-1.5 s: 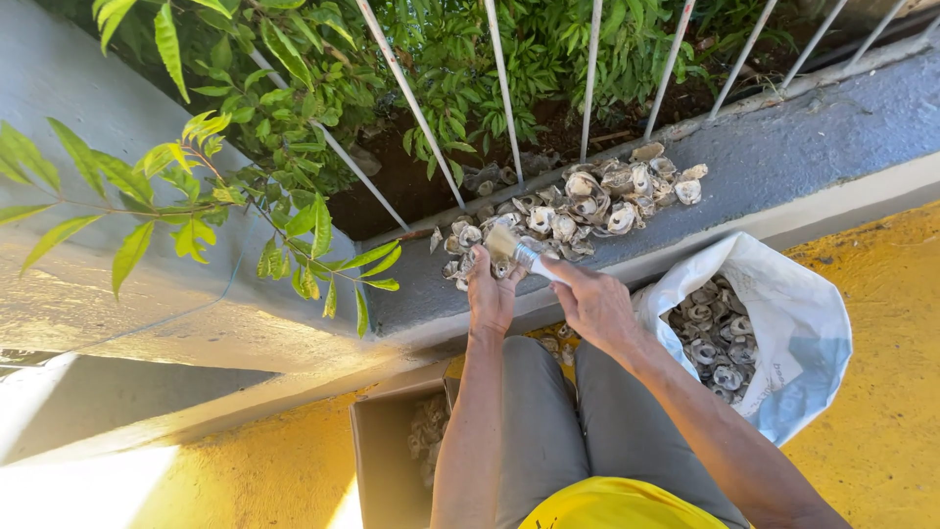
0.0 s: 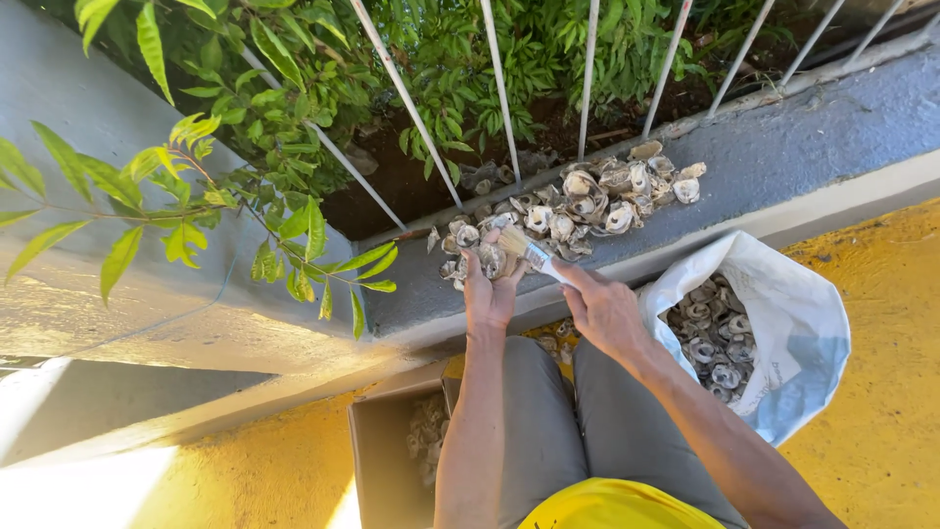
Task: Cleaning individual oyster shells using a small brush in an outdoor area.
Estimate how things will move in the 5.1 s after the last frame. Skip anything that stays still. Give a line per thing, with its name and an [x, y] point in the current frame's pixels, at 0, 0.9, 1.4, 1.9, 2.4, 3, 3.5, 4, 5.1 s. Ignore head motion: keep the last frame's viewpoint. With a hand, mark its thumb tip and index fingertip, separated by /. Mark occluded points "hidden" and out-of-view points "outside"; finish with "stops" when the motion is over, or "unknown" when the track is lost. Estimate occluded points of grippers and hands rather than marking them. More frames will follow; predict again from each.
small paintbrush with white and blue handle: [538, 259] [526, 271] [523, 265] [533, 268] [572, 289] [569, 305] [570, 299] [572, 298] [530, 285]
pale oyster shell: [493, 260] [496, 261] [497, 269] [494, 258] [424, 368] hidden hidden hidden hidden
grey oyster shell: hidden hidden hidden hidden [527, 246] [527, 246] [525, 235] [486, 243] [495, 282]
left hand: [464, 250]/[495, 232] [464, 249]/[496, 230] [473, 251]/[496, 246] [508, 249]/[488, 239] [439, 357]/[428, 360] [487, 288]/[481, 281] [525, 258]/[535, 235] [518, 240]/[506, 238] [482, 272]/[490, 254]
right hand: [566, 287]/[558, 261] [557, 306]/[543, 277] [553, 291]/[543, 264] [554, 300]/[548, 270] [589, 316]/[589, 306] [586, 330]/[587, 320] [587, 327]/[587, 319] [589, 326]/[588, 319] [555, 312]/[550, 288]

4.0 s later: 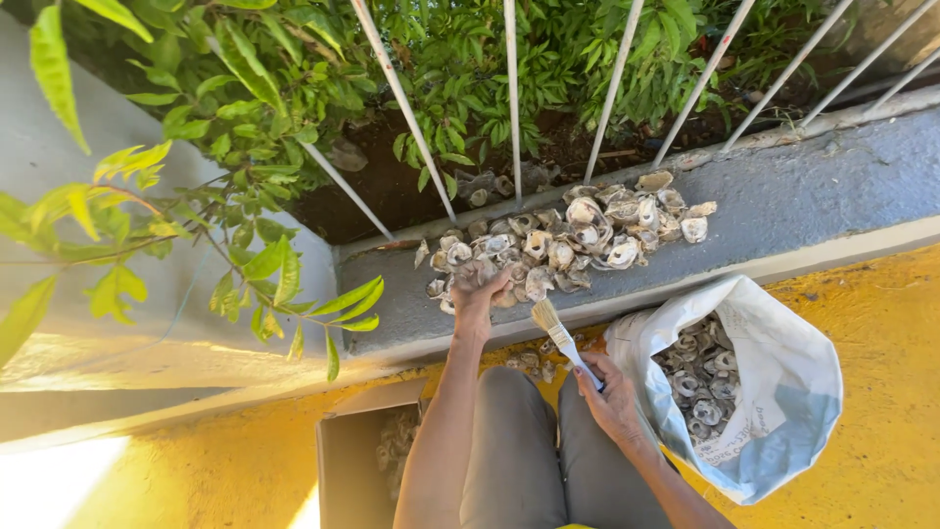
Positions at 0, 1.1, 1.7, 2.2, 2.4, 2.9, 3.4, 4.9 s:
small paintbrush with white and blue handle: [561, 336] [519, 332] [521, 322] [523, 316] [521, 323] [527, 319] [524, 339] [525, 319]
grey oyster shell: [474, 275] [482, 322] [488, 315] [494, 303] [492, 309] [493, 305] [474, 312] [487, 312]
left hand: [508, 273]/[495, 267] [469, 308]/[478, 287] [469, 304]/[479, 287] [478, 304]/[482, 283] [476, 303]/[483, 287] [478, 303]/[482, 287] [474, 301]/[477, 278] [478, 304]/[481, 284]
right hand: [577, 369]/[576, 359] [544, 363]/[540, 337] [549, 349]/[541, 323] [550, 348]/[544, 321] [552, 351]/[544, 326] [555, 346]/[544, 320] [556, 369]/[545, 344] [553, 350]/[542, 323]

